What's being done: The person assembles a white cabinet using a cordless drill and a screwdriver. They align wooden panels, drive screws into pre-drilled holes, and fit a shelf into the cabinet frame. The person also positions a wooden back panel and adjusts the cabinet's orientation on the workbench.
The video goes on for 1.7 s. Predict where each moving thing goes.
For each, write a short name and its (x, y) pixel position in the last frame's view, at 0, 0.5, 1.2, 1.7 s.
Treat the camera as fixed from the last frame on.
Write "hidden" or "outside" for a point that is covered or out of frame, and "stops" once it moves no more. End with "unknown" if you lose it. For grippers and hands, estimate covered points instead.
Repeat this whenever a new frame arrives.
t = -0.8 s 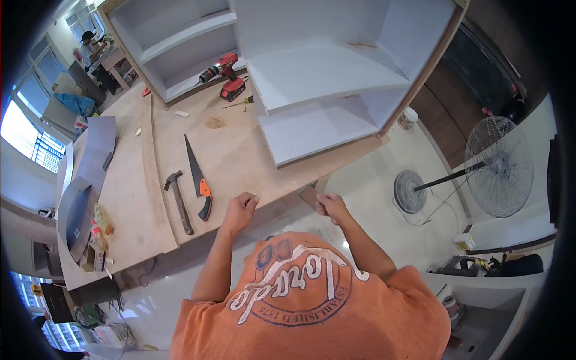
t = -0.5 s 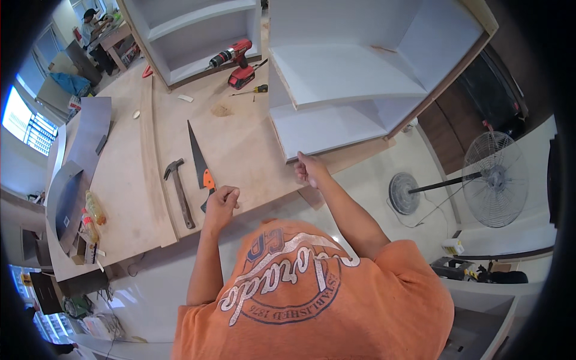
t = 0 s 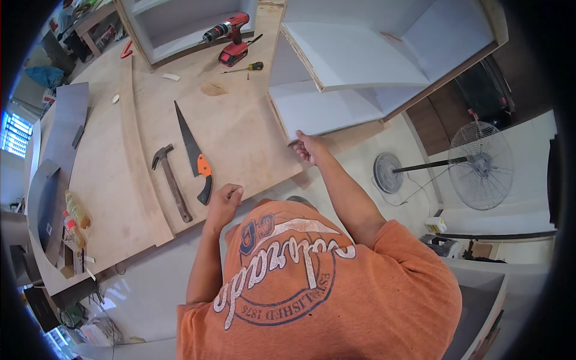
white cabinet with shelf: (364, 58) (372, 55) (372, 48) (368, 54)

